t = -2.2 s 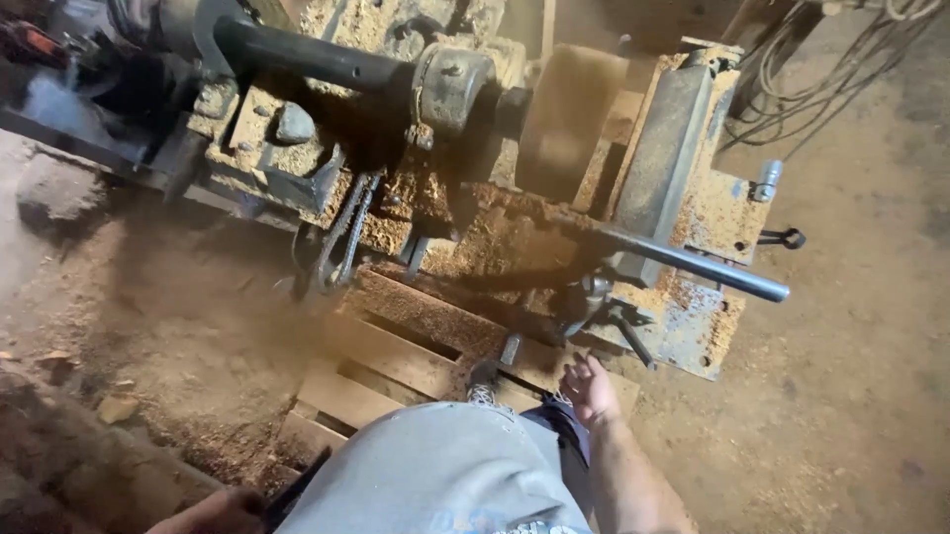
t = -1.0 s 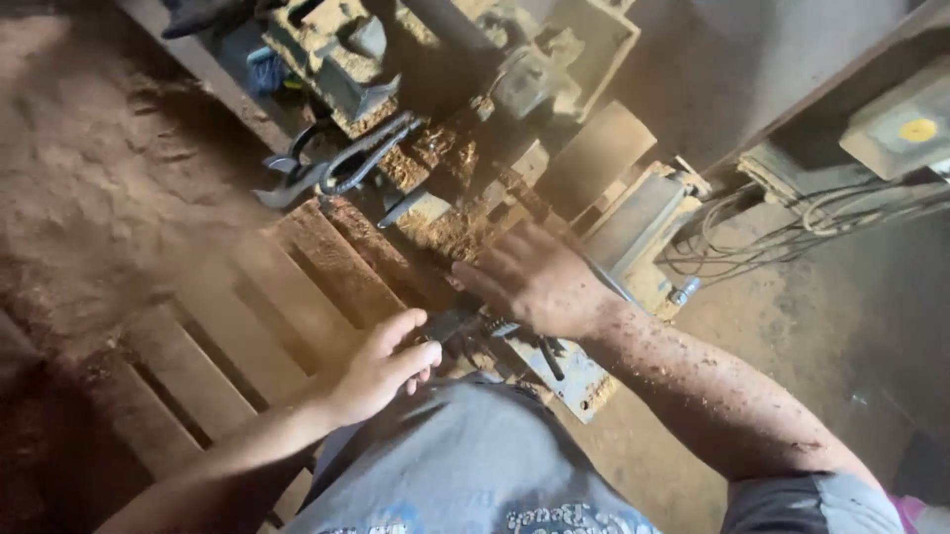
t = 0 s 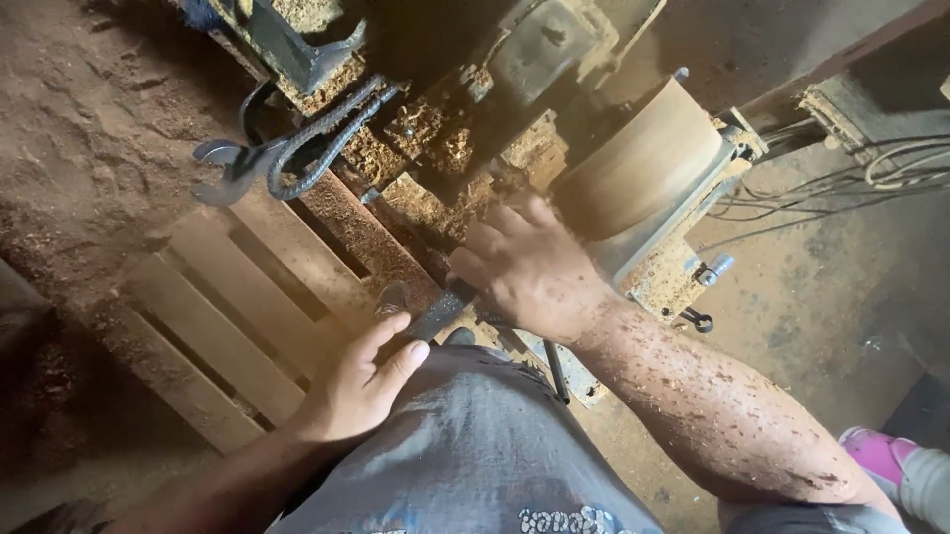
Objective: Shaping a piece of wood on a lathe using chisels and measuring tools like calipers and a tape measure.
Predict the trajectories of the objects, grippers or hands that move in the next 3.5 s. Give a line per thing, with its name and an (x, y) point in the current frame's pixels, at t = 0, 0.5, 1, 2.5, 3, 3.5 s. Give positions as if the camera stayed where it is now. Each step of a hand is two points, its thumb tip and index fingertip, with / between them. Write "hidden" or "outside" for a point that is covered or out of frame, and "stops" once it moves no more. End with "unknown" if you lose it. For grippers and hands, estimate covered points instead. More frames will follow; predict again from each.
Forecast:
long flat steel chisel: (444, 310) (445, 311) (450, 312) (465, 309) (463, 310) (472, 308)
left hand: (416, 352)/(407, 311) (421, 350)/(413, 312) (423, 353)/(415, 315) (432, 359)/(422, 317) (436, 356)/(433, 327) (437, 363)/(426, 322)
right hand: (477, 263)/(465, 277) (478, 272)/(467, 277) (516, 307)/(462, 274) (604, 302)/(543, 258) (573, 305)/(529, 225) (665, 321)/(583, 267)

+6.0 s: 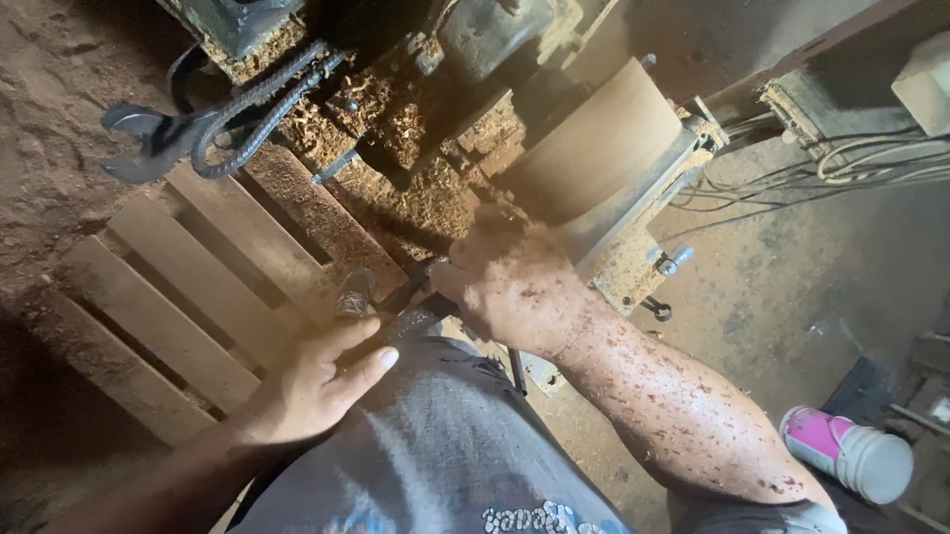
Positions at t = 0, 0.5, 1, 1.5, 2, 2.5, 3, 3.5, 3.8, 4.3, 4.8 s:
long flat steel chisel: (423, 317) (419, 316) (404, 325) (419, 313) (417, 319) (409, 326) (409, 327) (410, 325) (408, 323) (410, 323) (417, 319)
left hand: (387, 363)/(384, 321) (383, 358)/(376, 318) (380, 359)/(376, 318) (382, 362)/(378, 337) (390, 374)/(382, 345) (391, 365)/(383, 335) (394, 362)/(384, 334) (395, 358)/(386, 333) (391, 367)/(383, 330) (392, 356)/(383, 332) (404, 357)/(394, 332)
right hand: (487, 289)/(406, 236) (438, 257)/(440, 279) (511, 228)/(503, 206) (470, 192)/(438, 181) (489, 195)/(445, 191) (506, 162)/(433, 215) (486, 170)/(430, 209) (474, 180)/(434, 205) (467, 185)/(438, 195) (458, 199)/(442, 191) (422, 234)/(409, 249)

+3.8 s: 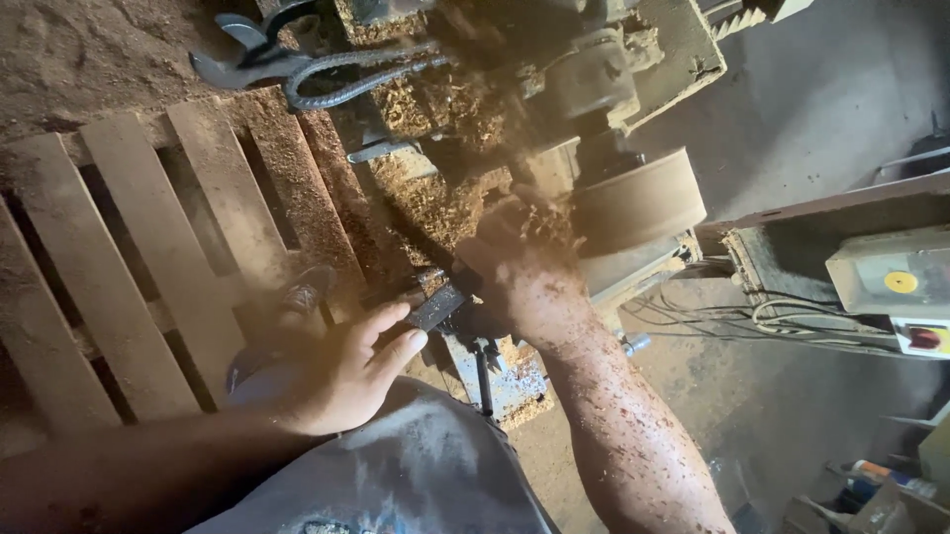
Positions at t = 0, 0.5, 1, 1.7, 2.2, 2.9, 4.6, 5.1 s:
long flat steel chisel: (442, 303) (444, 303) (450, 302) (448, 305) (452, 306) (469, 304) (461, 307) (456, 298)
right hand: (534, 204)/(522, 198) (522, 212)/(523, 197) (488, 227)/(475, 235) (484, 231)/(484, 255) (597, 222)/(588, 234) (518, 247)/(502, 221) (605, 248)/(550, 210) (481, 261)/(484, 238)

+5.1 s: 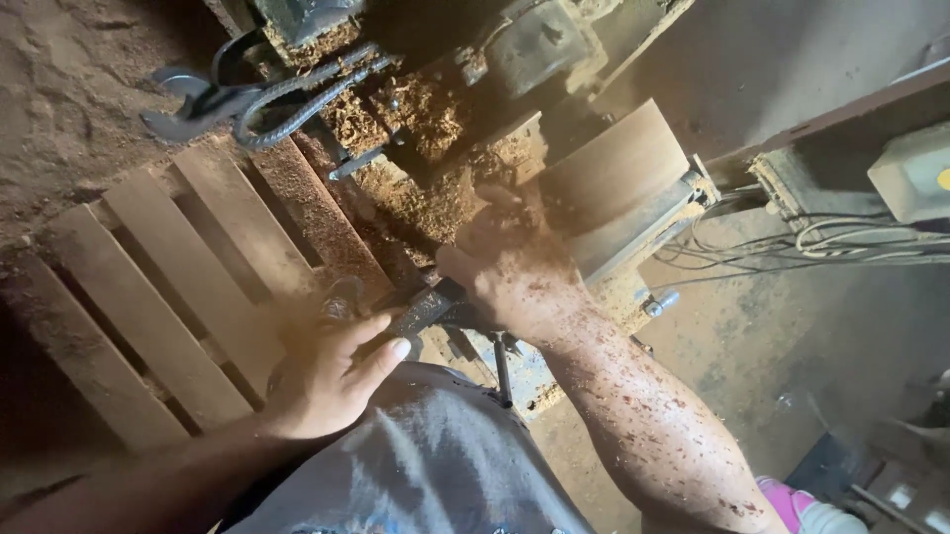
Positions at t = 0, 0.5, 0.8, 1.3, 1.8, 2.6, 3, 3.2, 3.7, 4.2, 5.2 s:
long flat steel chisel: (426, 307) (426, 307) (429, 306) (427, 304) (419, 314) (346, 255) (335, 294) (450, 386) (616, 407) (588, 332) (592, 326)
left hand: (398, 345)/(385, 313) (405, 348)/(393, 313) (411, 345)/(395, 309) (409, 346)/(394, 308) (399, 358)/(380, 310) (309, 261)/(308, 262) (290, 314)/(278, 310) (417, 396)/(412, 381) (496, 430)/(514, 405) (332, 333)/(335, 320) (494, 208)/(489, 190)
right hand: (435, 269)/(429, 247) (586, 235)/(542, 229) (522, 209)/(492, 216) (497, 206)/(516, 195) (406, 246)/(386, 251) (427, 369)/(434, 358) (515, 461)/(515, 451) (512, 482)/(526, 428) (632, 409)/(613, 427) (581, 345)/(581, 360) (479, 530)/(471, 529)

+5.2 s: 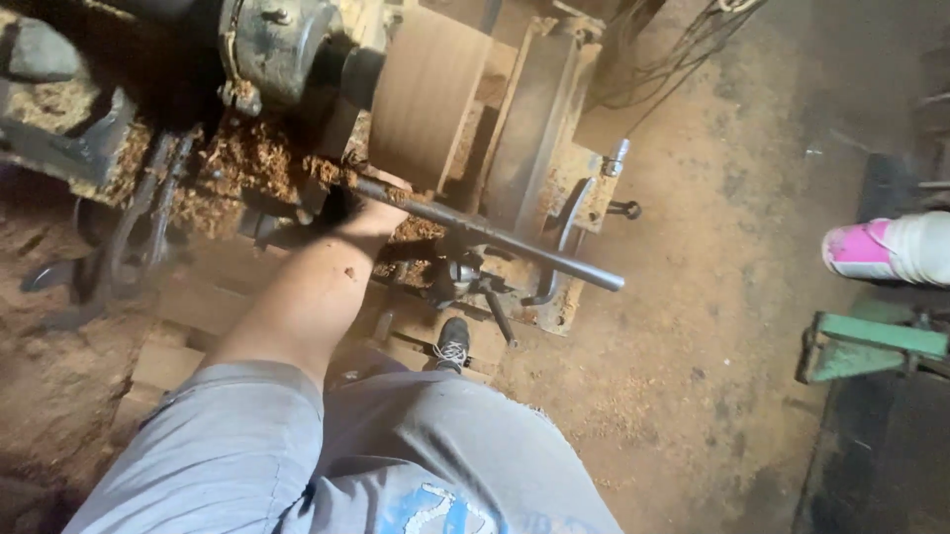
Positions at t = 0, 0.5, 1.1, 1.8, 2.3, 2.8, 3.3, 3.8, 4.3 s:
short dark flat chisel: hidden (348, 295) (192, 484) (292, 401) (303, 301) (311, 286) (313, 286) (330, 292) (331, 291)
left hand: (414, 180)/(400, 166) (343, 323)/(323, 294) (197, 505)/(193, 470) (306, 421)/(327, 402) (291, 320)/(299, 338) (303, 308)/(312, 321) (316, 314)/(314, 287) (331, 318)/(320, 288) (345, 322)/(330, 293)
right hand: (580, 446)/(576, 449) (561, 422)/(558, 416) (214, 488)/(224, 493) (298, 367)/(245, 377) (332, 266)/(259, 259) (300, 250)/(309, 244) (292, 252)/(300, 244) (385, 324)/(311, 248) (309, 247)/(316, 258)

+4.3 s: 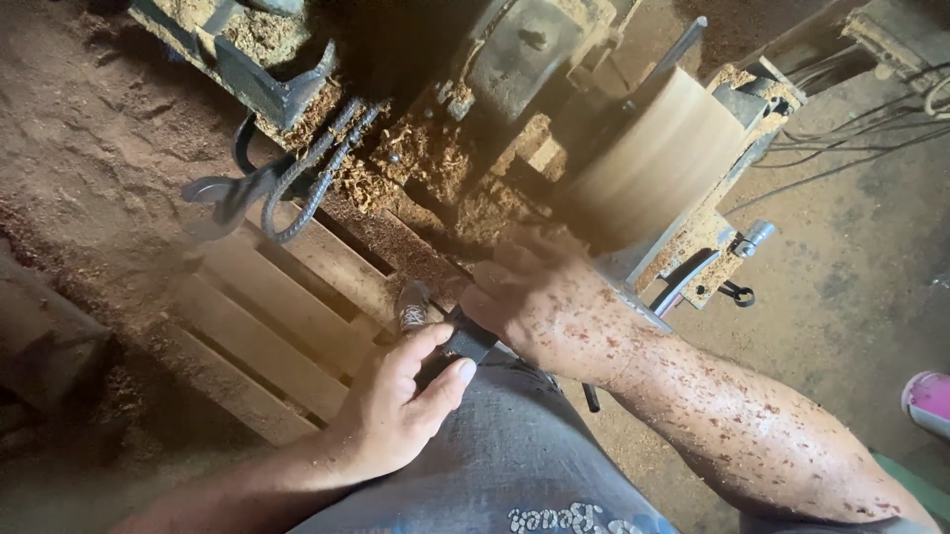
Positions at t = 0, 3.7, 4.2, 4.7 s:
short dark flat chisel: (471, 335) (451, 324) (445, 317) (445, 314)
left hand: (473, 370)/(459, 326) (445, 348)/(437, 305) (438, 342)/(431, 300) (435, 343)/(435, 299)
right hand: (472, 294)/(468, 300) (441, 271)/(482, 285) (530, 241)/(539, 245) (456, 269)/(441, 271)

